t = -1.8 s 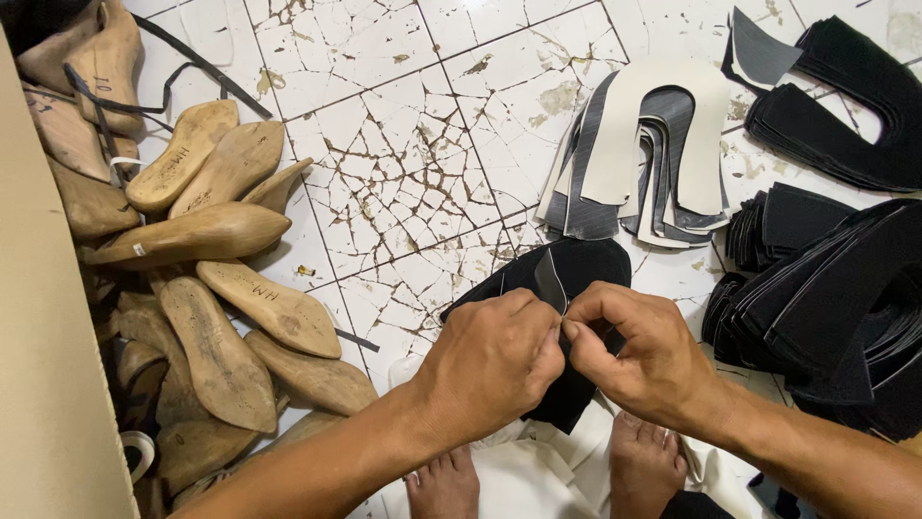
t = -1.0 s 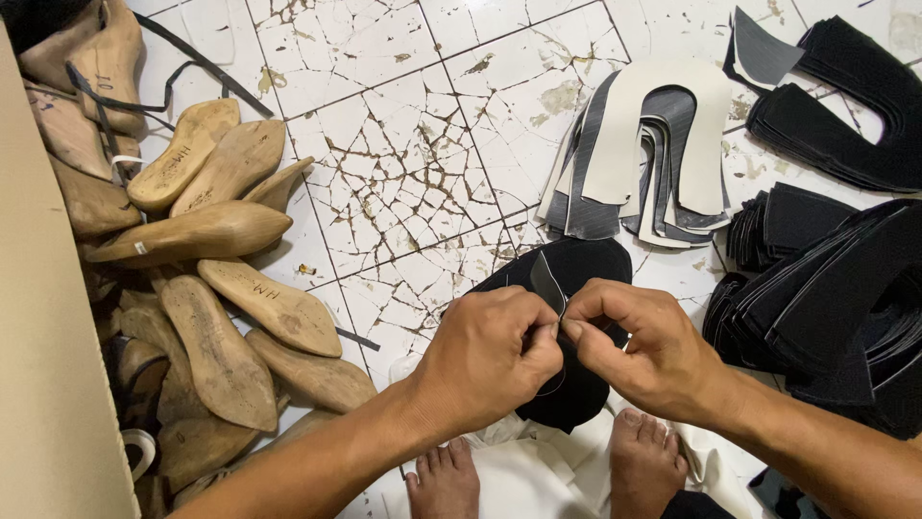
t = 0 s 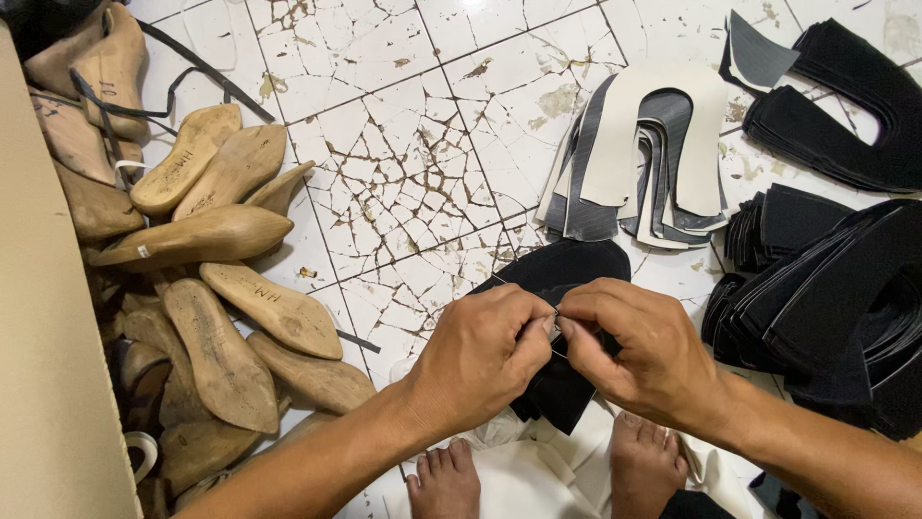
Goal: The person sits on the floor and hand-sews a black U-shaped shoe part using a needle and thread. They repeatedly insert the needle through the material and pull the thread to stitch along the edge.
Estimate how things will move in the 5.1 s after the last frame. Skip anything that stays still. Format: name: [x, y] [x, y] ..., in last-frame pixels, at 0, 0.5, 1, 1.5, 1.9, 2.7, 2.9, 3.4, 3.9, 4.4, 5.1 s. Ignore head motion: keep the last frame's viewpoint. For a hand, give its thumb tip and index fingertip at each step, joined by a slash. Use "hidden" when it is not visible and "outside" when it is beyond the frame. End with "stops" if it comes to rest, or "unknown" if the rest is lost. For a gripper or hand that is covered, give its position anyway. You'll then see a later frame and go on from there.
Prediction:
right hand: [570, 329]/[566, 315] [570, 329]/[566, 317] [573, 329]/[566, 320] [571, 328]/[565, 322] [572, 328]/[566, 324] [566, 331]/[560, 324] [567, 331]/[561, 324] [564, 330]/[559, 321] [567, 329]/[565, 318] [567, 332]/[566, 320] [580, 336]/[577, 330]

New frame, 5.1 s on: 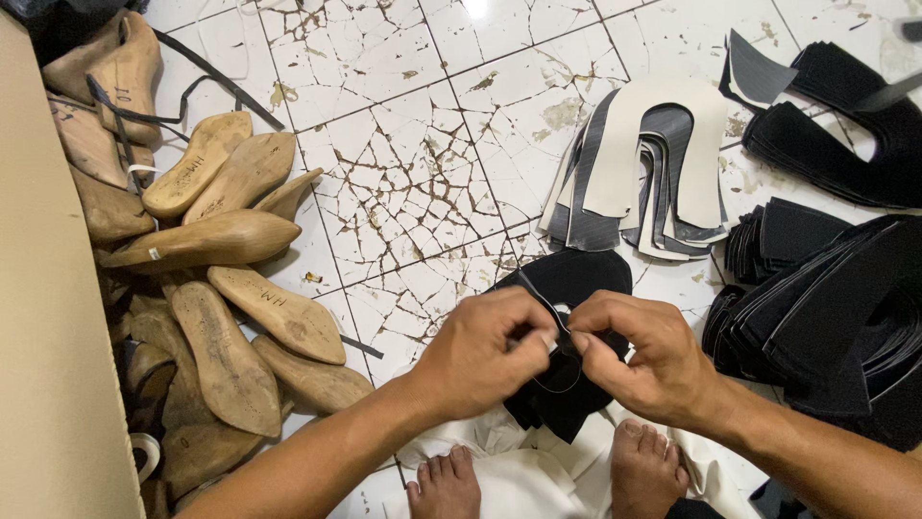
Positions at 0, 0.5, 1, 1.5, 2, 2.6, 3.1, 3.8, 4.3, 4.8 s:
black U-shaped leather shoe upper: [559, 350] [543, 346] [549, 346] [550, 356] [553, 366] [552, 373] [553, 375] [557, 357] [539, 326] [544, 321]
left hand: [546, 338]/[543, 334] [527, 332]/[537, 318] [535, 360]/[540, 348] [540, 365]/[541, 358] [545, 372]/[544, 369] [545, 372]/[543, 372] [544, 376]/[543, 371] [555, 360]/[553, 356] [518, 287]/[520, 290] [513, 274]/[519, 280]
right hand: [583, 345]/[580, 338] [569, 376]/[566, 351] [576, 361]/[557, 368] [572, 360]/[560, 371] [573, 368]/[566, 383] [572, 366]/[568, 385] [575, 370]/[571, 386] [579, 353]/[572, 367] [568, 349]/[575, 359] [582, 355]/[575, 337]

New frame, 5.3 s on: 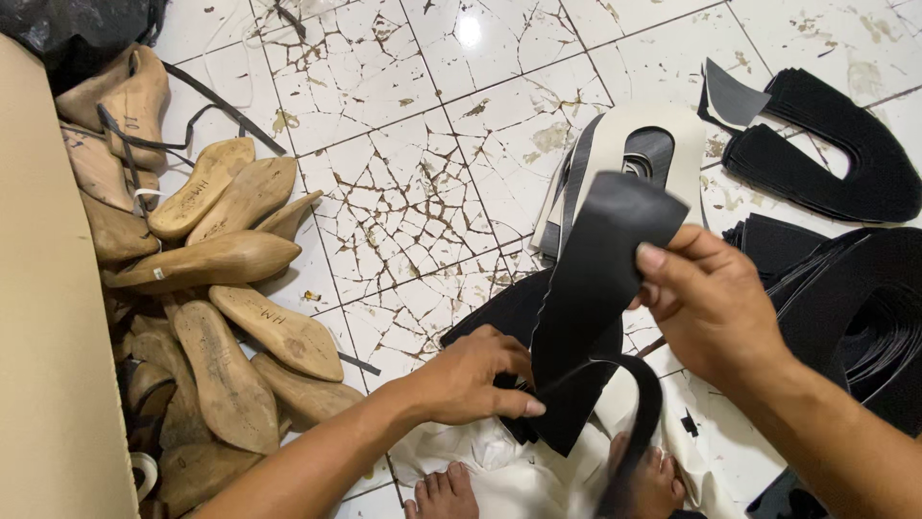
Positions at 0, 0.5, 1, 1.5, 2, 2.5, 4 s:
black U-shaped leather shoe upper: [588, 310] [550, 315] [526, 366] [538, 341] [540, 347] [545, 386] [537, 384]
left hand: [542, 416]/[531, 386] [505, 345]/[506, 335] [506, 344]/[516, 338] [507, 337]/[522, 323] [515, 341]/[528, 324] [531, 380]/[532, 370] [542, 357]/[532, 326]
right hand: [644, 256]/[636, 247] [584, 306]/[581, 305] [575, 351]/[574, 296] [594, 354]/[574, 329] [594, 365]/[570, 338] [571, 379]/[566, 394] [575, 366]/[567, 378]

